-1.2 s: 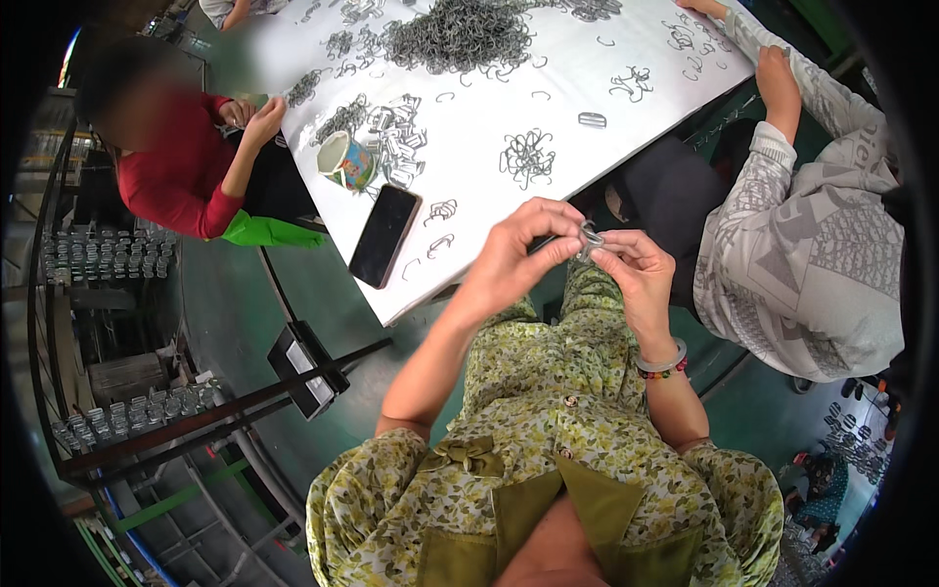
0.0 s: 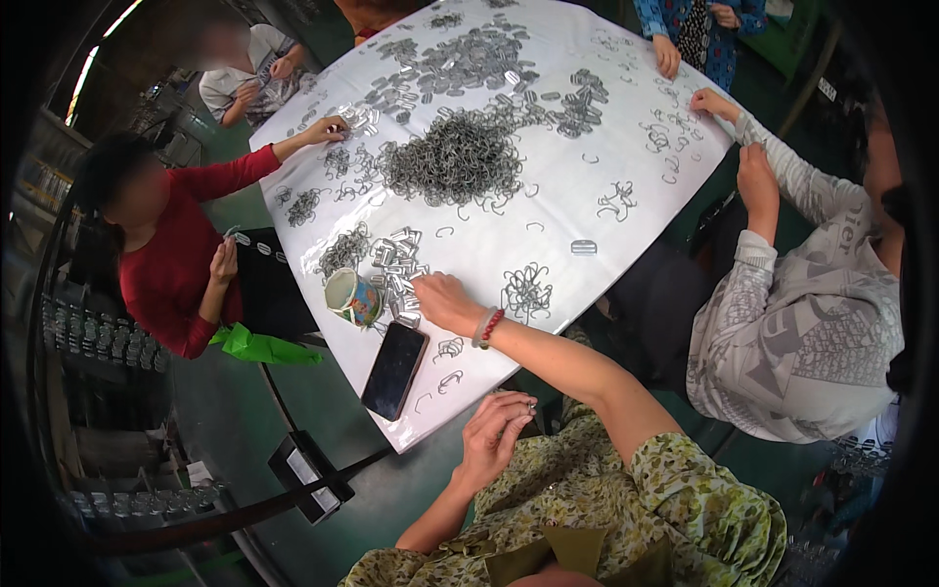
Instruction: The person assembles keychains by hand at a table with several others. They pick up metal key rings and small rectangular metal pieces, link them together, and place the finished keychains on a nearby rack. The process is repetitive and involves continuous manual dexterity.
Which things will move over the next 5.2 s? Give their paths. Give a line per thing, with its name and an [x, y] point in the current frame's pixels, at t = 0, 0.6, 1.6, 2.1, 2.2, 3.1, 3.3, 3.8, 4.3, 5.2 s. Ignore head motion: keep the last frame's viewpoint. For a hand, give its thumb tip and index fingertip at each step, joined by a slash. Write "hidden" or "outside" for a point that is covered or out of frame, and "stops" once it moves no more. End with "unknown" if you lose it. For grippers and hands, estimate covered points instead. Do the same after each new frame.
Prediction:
linked metal chain: [528, 408] [550, 378] [585, 357] [589, 358] [590, 358] [607, 362] [616, 364] [606, 373] [575, 395] [566, 377]
small rectangular metal plate: [415, 282] [552, 349] hidden hidden hidden hidden hidden hidden hidden hidden
small rectangular metal plate: hidden hidden hidden hidden hidden hidden hidden hidden [429, 272] [568, 345]
left hand: [529, 415]/[528, 409] [550, 387]/[549, 380] [448, 242]/[445, 244] [466, 205]/[453, 203] [463, 206]/[454, 203] [600, 384]/[593, 373] [608, 387]/[600, 376] [598, 391]/[588, 379] [575, 417]/[569, 403] [565, 390]/[556, 380]
right hand: [422, 301]/[422, 296] [560, 357]/[549, 319] [589, 357]/[594, 348] [600, 357]/[600, 347] [600, 357]/[601, 348] [616, 367]/[616, 354] [620, 367]/[620, 353] [621, 349]/[613, 344] [435, 274]/[429, 257] [573, 351]/[564, 327]

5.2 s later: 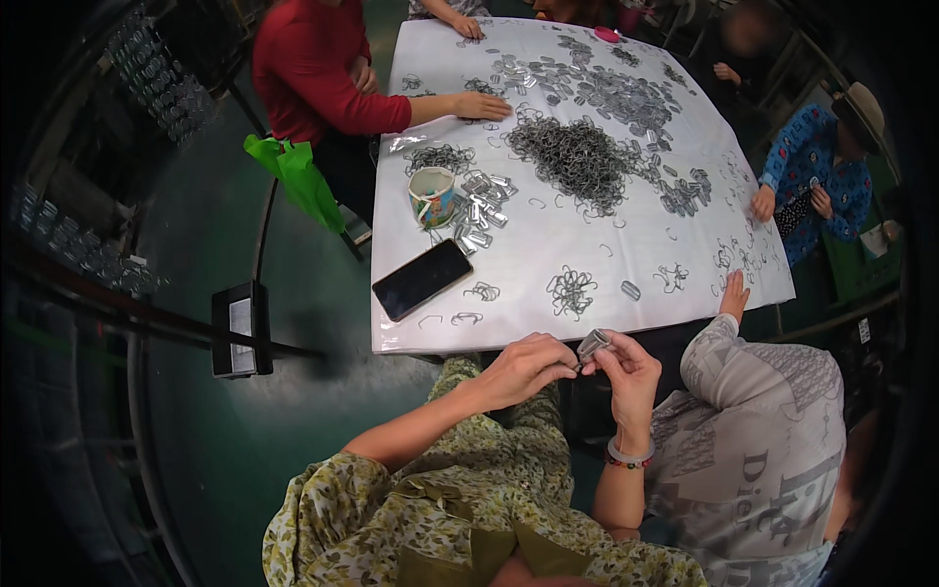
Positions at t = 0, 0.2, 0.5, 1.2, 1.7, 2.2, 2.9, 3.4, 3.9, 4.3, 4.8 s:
linked metal chain: [577, 367] [587, 367] [584, 368] [606, 372] [599, 360] [597, 375] [551, 381] [578, 347] [585, 356] [574, 359] [575, 371]
small rectangular metal plate: [593, 343] [599, 347] [609, 358] hidden hidden hidden hidden hidden hidden hidden hidden
small rectangular metal plate: hidden hidden hidden hidden hidden hidden [535, 236] [597, 317] [603, 340] [598, 346] hidden
left hand: [568, 377]/[569, 365] [577, 377]/[579, 366] [579, 380]/[583, 358] [524, 208]/[529, 204] [590, 369]/[591, 360] [585, 384]/[584, 376] [545, 385]/[549, 375] [573, 355]/[573, 345] [580, 367]/[577, 348] [569, 362]/[570, 334] [466, 157]/[467, 153]
right hand: [595, 350]/[598, 329] [603, 356]/[609, 338] [609, 367]/[620, 358] [614, 379]/[621, 372] [602, 368]/[605, 359] [619, 339]/[621, 319] [539, 241]/[536, 220] [604, 325]/[615, 289] [608, 346]/[613, 309] [601, 350]/[610, 332] [579, 378]/[589, 366]

